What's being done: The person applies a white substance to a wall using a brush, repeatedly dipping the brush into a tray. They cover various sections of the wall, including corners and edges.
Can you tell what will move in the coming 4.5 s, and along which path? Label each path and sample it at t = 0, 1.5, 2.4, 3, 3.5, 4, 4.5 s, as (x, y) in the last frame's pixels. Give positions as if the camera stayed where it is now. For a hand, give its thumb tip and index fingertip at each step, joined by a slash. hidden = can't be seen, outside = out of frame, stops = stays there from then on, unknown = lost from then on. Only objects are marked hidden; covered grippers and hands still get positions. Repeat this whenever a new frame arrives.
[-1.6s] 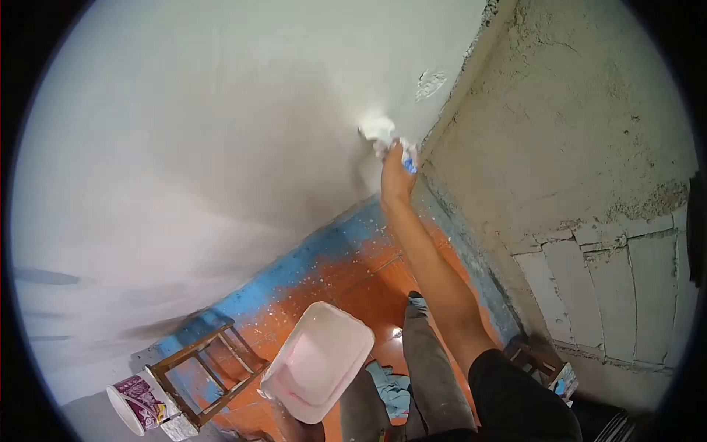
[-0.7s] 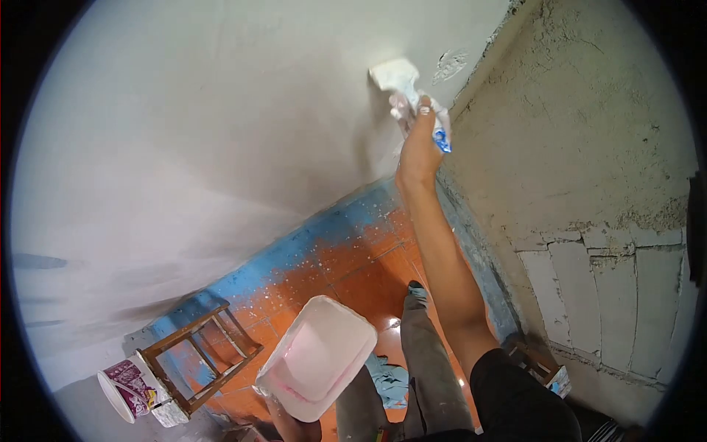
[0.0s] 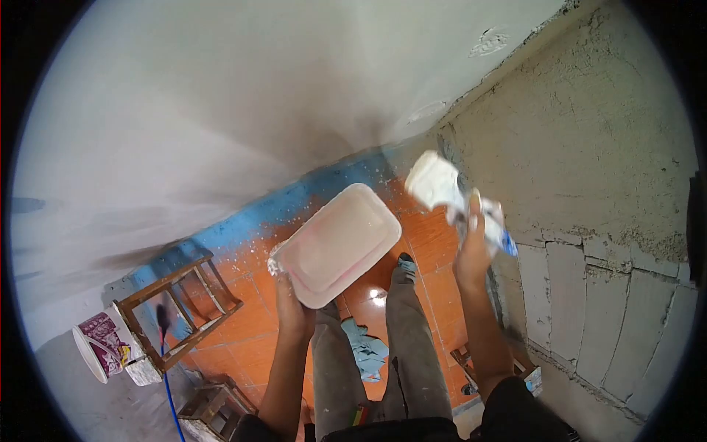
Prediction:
white paintbrush with blue handle tip: (456, 201) (478, 246) (398, 101) (413, 87) (413, 76) (382, 130) (386, 105)
pinkish white plastic paint tray: (337, 244) (371, 241) (274, 228) (267, 237) (272, 246) (263, 248) (260, 247)
left hand: (280, 268)/(291, 248) (313, 241)/(322, 224) (210, 220)/(237, 212) (204, 234)/(230, 226) (210, 246)/(234, 235) (202, 253)/(227, 239) (200, 252)/(223, 237)
right hand: (472, 207)/(469, 203) (489, 246)/(487, 248) (413, 113)/(402, 110) (424, 99)/(417, 95) (424, 79)/(414, 82) (392, 131)/(384, 132) (398, 112)/(393, 109)

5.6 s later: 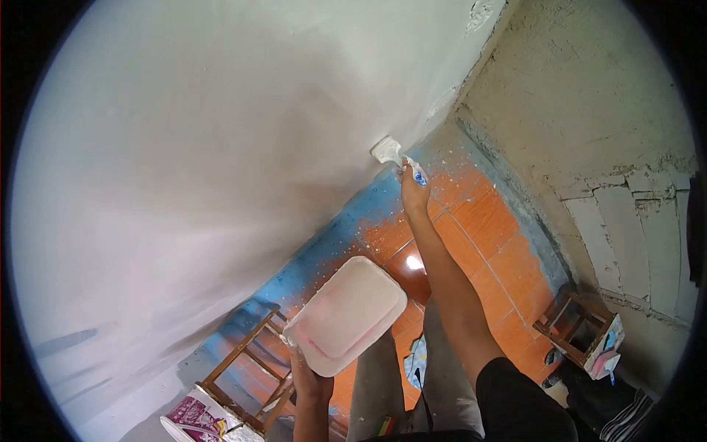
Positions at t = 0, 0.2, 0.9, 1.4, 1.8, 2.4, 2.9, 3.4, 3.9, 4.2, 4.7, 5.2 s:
white paintbrush with blue handle tip: (399, 159) (405, 117) (392, 132) (382, 173) (434, 226) (625, 335) hidden (686, 206) (537, 125) (490, 78) (482, 82) (482, 85)
pinkish white plastic paint tray: (346, 315) (353, 318) (328, 334) (312, 329) (330, 310) (529, 378) (623, 398) (587, 327) (504, 210) (506, 206) (479, 222) (457, 246)
left hand: (290, 339)/(306, 317) (301, 347)/(316, 323) (278, 361)/(290, 336) (261, 350)/(275, 328) (269, 340)/(281, 314) outside/(446, 386) outside/(573, 421) (470, 412)/(489, 323) (429, 218)/(428, 198) (471, 213)/(452, 204) (437, 238)/(429, 225) (408, 271)/(410, 252)
right hand: (406, 161)/(402, 160) (422, 121)/(410, 119) (407, 134)/(397, 131) (389, 175)/(384, 171) (455, 233)/(444, 223) (631, 330)/(636, 320) unknown

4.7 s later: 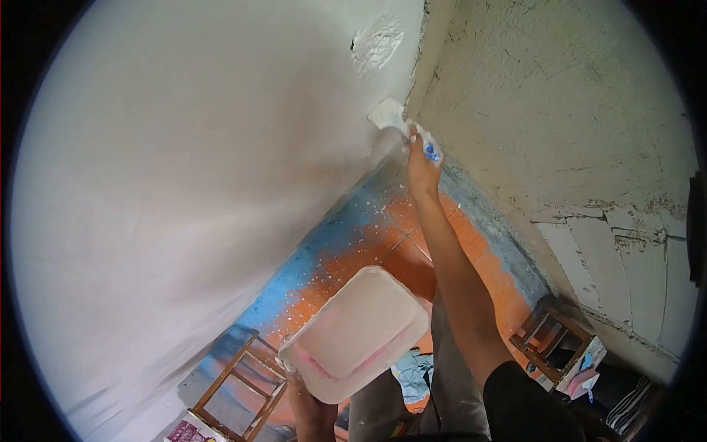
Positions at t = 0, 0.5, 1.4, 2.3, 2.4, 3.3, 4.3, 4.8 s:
white paintbrush with blue handle tip: (403, 127) (406, 129) (398, 140) (386, 142) (394, 114) (478, 233) (452, 262) (467, 242)
pinkish white plastic paint tray: (355, 334) (336, 351) (346, 345) (338, 352) (338, 350) (378, 258) (403, 266) (391, 276)
left hand: (294, 364)/(306, 335) (279, 380)/(295, 353) (293, 374)/(308, 349) (283, 380)/(295, 354) (280, 377)/(295, 351) (324, 276)/(328, 257) (360, 274)/(357, 257) (348, 293)/(351, 277)
right hand: (413, 131)/(409, 128) (414, 133)/(412, 128) (407, 142)/(400, 144) (395, 144)/(390, 141) (410, 119)/(400, 108) (490, 245)/(485, 228) (458, 262)/(457, 260) (478, 242)/(476, 233)

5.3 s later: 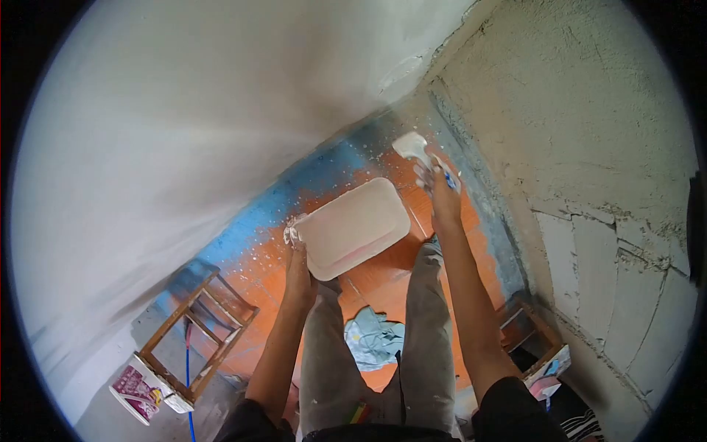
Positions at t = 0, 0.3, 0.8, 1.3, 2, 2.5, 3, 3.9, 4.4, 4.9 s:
white paintbrush with blue handle tip: (425, 159) (395, 102) (444, 44) (404, 100) (398, 96) (447, 23) (408, 89) (398, 105) (461, 62) (522, 202)
pinkish white plastic paint tray: (350, 228) (322, 233) (322, 233) (333, 228) (319, 236) (328, 238) (329, 235) (336, 221) (332, 225) (447, 194)
left hand: (296, 237)/(304, 223) (268, 243)/(276, 227) (267, 247)/(278, 227) (278, 250)/(288, 229) (263, 257)/(277, 237) (268, 260)/(281, 237) (267, 257)/(279, 233) (277, 244)/(291, 223) (270, 247)/(282, 222) (390, 205)/(390, 185)
right hand: (436, 164)/(428, 154) (399, 103)/(395, 103) (468, 65)/(454, 51) (412, 104)/(407, 101) (410, 108)/(405, 103) (468, 54)/(456, 42) (420, 95)/(413, 92) (407, 105)/(403, 104) (495, 88)/(477, 75) (534, 213)/(535, 208)

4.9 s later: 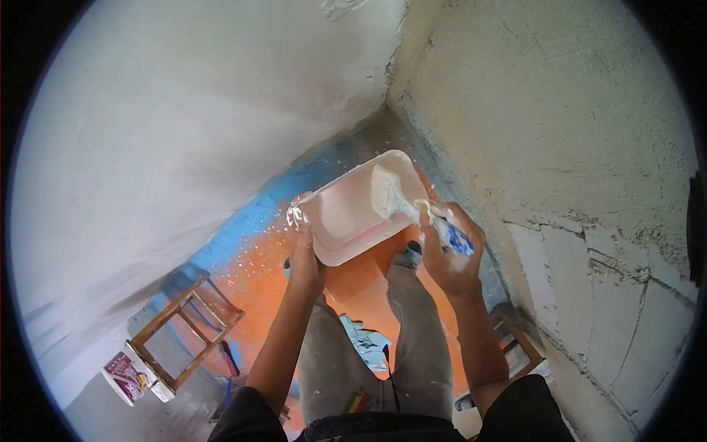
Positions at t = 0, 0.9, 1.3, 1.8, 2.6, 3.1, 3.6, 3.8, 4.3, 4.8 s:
white paintbrush with blue handle tip: (412, 211) (522, 204) (515, 174) (402, 44) (396, 72) (394, 58) (405, 3) (395, 34) (385, 50) (377, 70)
pinkish white plastic paint tray: (361, 207) (430, 202) (396, 219) (302, 220) (307, 202) (301, 210) (310, 234) (315, 242) (291, 257) (277, 253)
left hand: (301, 217)/(312, 200) (367, 213)/(374, 193) (330, 244)/(341, 221) (234, 242)/(253, 218) (238, 218)/(259, 199) (239, 229)/(258, 210) (250, 269)/(266, 244) (259, 282)/(275, 253) (237, 292)/(255, 267) (224, 283)/(242, 260)
right hand: (428, 221)/(429, 217) (549, 214)/(544, 203) (530, 184)/(524, 175) (411, 47)/(405, 49) (405, 75)/(405, 74) (405, 68)/(401, 62) (424, 14)/(414, 9) (412, 45)/(404, 38) (397, 53)/(393, 52) (388, 80)/(385, 76)

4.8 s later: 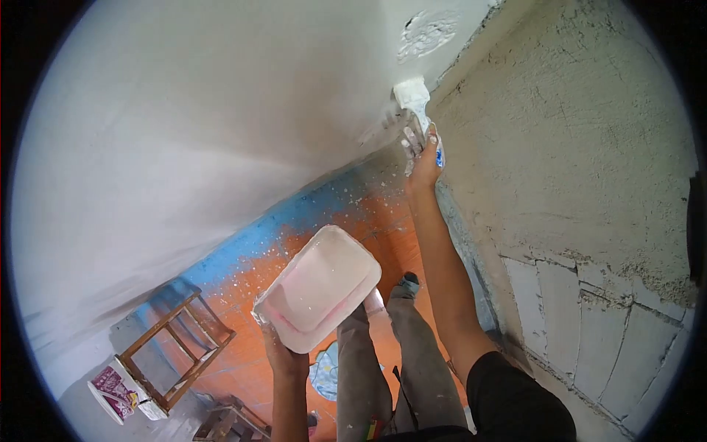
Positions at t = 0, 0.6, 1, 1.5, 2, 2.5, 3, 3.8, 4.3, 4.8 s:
white paintbrush with blue handle tip: (421, 116) (402, 133) (502, 150) (642, 324) hidden hidden hidden (530, 19) (517, 41) (459, 89)
pinkish white plastic paint tray: (318, 288) (320, 283) (345, 291) (525, 377) outside outside outside outside (234, 368) (262, 353)
left hand: (263, 319)/(276, 293) (267, 312)/(280, 288) (272, 330)/(289, 297) outside/(427, 393) outside unknown
right hand: (432, 129)/(425, 121) (412, 138)/(409, 133) (533, 179)/(510, 149) (662, 327)/(651, 304) unknown

